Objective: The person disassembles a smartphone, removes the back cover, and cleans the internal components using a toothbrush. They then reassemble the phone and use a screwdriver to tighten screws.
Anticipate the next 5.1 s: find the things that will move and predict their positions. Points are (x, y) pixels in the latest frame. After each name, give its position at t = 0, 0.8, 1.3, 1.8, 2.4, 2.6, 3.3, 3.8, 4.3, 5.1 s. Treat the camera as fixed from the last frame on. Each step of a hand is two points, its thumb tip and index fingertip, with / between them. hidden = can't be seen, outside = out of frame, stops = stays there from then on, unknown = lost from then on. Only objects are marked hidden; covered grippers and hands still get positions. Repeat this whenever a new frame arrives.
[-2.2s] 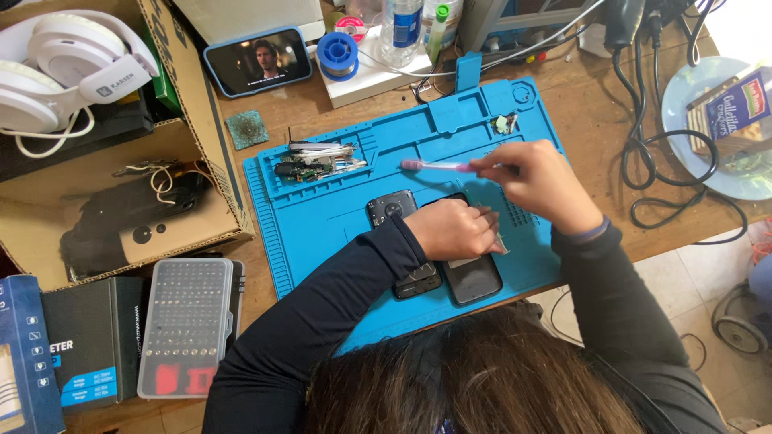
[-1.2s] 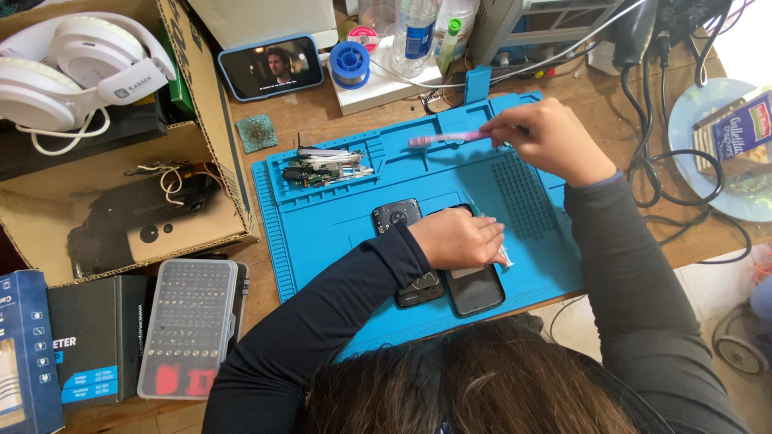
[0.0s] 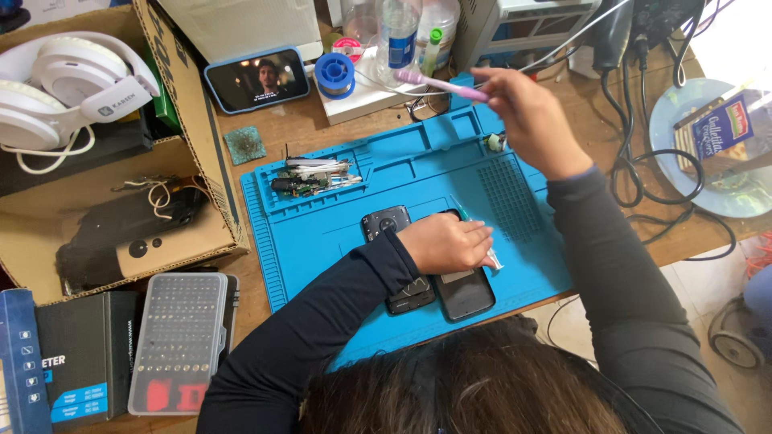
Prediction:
pink and white toothbrush: (462, 90) (472, 124) (473, 118) (485, 106) (471, 106) (443, 145) (465, 135) (474, 103) (441, 119) (422, 104)
right hand: (496, 98)/(488, 94) (491, 140)/(482, 128) (485, 139)/(476, 131) (495, 133)/(485, 127) (488, 124)/(467, 104) (466, 149)/(445, 147) (494, 133)/(464, 143) (493, 102)/(511, 68) (461, 95)/(479, 89) (417, 98)/(421, 88)

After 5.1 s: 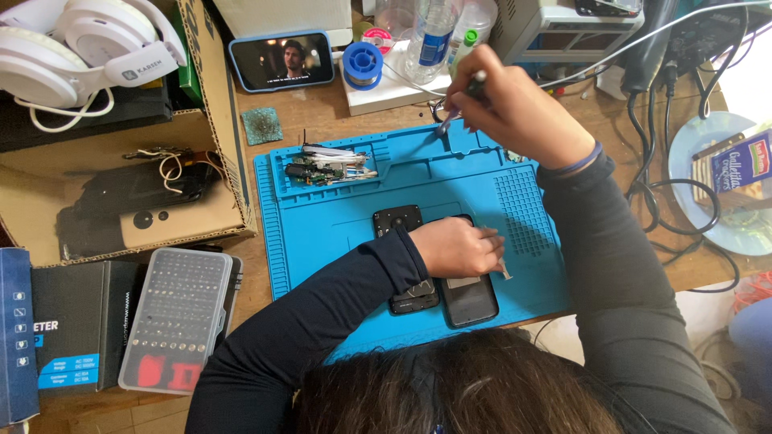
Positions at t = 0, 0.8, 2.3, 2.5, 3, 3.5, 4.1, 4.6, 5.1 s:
pink and white toothbrush: (458, 105) (485, 77) (497, 76) (488, 84) (489, 88) (492, 82) (478, 93) (490, 82) (473, 96)
right hand: (455, 98)/(460, 88) (497, 61)/(502, 45) (519, 50)/(522, 18) (513, 42)/(517, 25) (485, 79)/(489, 58) (512, 46)/(517, 29) (494, 65)/(493, 33) (514, 52)/(517, 29) (495, 55)/(494, 41)

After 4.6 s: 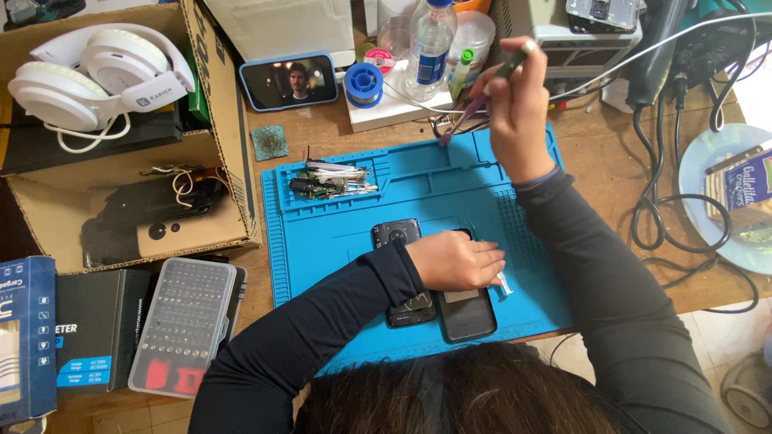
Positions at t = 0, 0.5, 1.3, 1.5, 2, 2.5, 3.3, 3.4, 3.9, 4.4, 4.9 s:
pink and white toothbrush: (476, 102) (462, 116) (467, 104) (476, 91) (442, 114) (434, 123) (420, 120) (446, 102) (446, 109) (427, 115) (445, 106)
right hand: (499, 74)/(500, 52) (482, 77)/(481, 63) (504, 69)/(502, 58) (512, 78)/(512, 68) (466, 88)/(468, 78) (457, 101)/(459, 90) (442, 103)/(451, 96) (472, 85)/(482, 82) (475, 89)/(490, 87) (456, 93)/(470, 91) (473, 87)/(489, 87)

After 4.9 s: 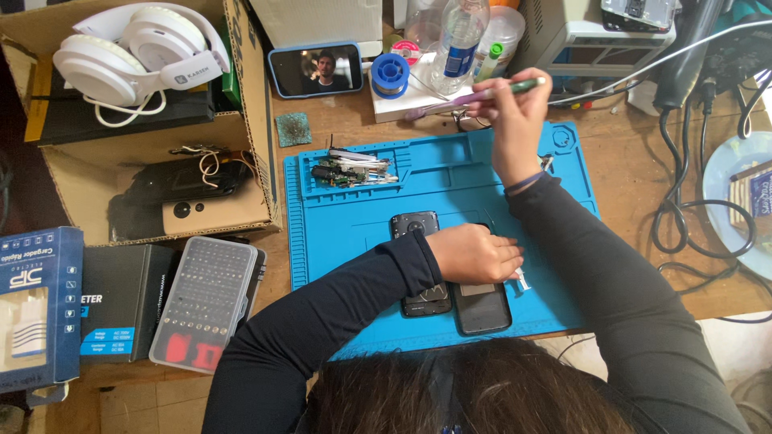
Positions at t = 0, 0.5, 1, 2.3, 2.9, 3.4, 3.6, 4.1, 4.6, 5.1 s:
pink and white toothbrush: (470, 99) (459, 119) (493, 118) (483, 115) (470, 139) (487, 107) (509, 127) (536, 161) (523, 154) (508, 171)
right hand: (501, 82)/(517, 82) (482, 91)/(497, 84) (520, 84)/(533, 67) (506, 81)/(517, 59) (484, 108)/(476, 77) (506, 80)/(531, 65) (514, 136)/(560, 122) (549, 158)/(572, 159) (528, 143)/(556, 148) (509, 169)/(535, 173)

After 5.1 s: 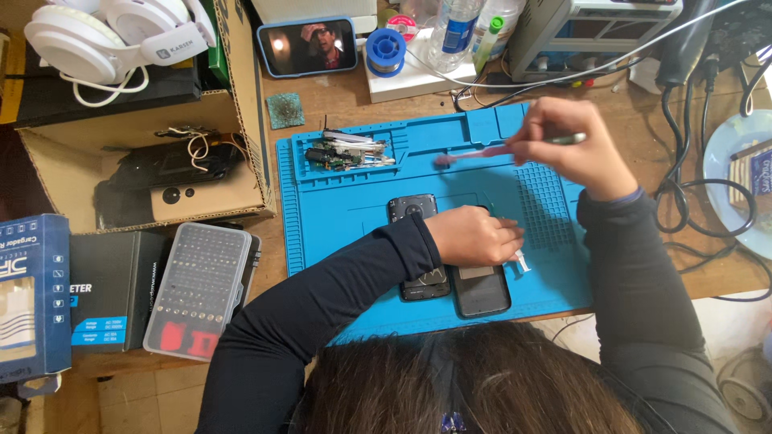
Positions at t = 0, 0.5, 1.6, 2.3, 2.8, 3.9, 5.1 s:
pink and white toothbrush: (507, 149) (538, 141) (539, 198) (562, 213) (636, 191) (646, 173) (641, 189)
left hand: (521, 258)/(516, 244) (515, 257)/(516, 243) (527, 249)/(510, 251) (519, 258)/(519, 245) (532, 217)/(546, 198) (570, 236)/(535, 225) (566, 231)/(532, 224)
right hand: (507, 148)/(535, 151) (544, 132)/(569, 135) (561, 207)/(566, 204) (579, 221)/(588, 212) (673, 214)/(657, 208) (651, 206)/(654, 181) (661, 223)/(657, 200)

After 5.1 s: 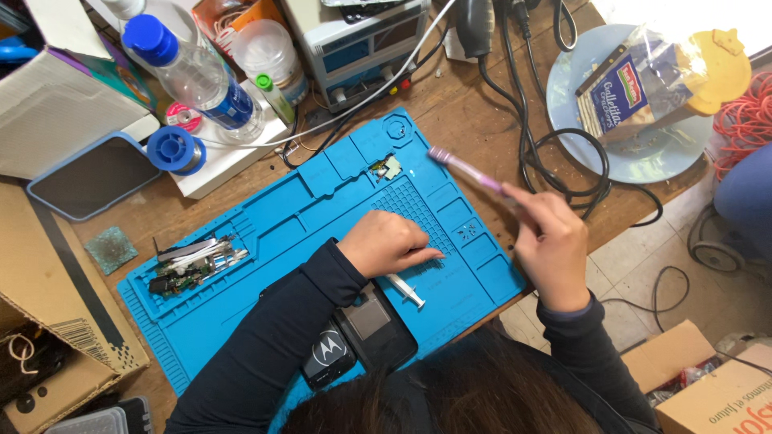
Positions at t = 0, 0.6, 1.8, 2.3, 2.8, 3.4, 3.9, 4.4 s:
pink and white toothbrush: (489, 182) (512, 171) (527, 160) (500, 167) (480, 183) (504, 196) (509, 190) (504, 186)
left hand: (439, 251)/(406, 255) (393, 159)/(392, 159) (400, 188)/(407, 173) (377, 176)/(379, 165) (385, 174)/(383, 168) (395, 166)/(391, 164) (393, 154)/(393, 146) (367, 136)/(370, 125)
right hand: (520, 207)/(505, 189) (547, 200)/(527, 183) (547, 190)/(546, 169) (524, 196)/(519, 174) (503, 206)/(492, 192) (533, 219)/(521, 207) (562, 216)/(529, 193) (560, 218)/(520, 188)

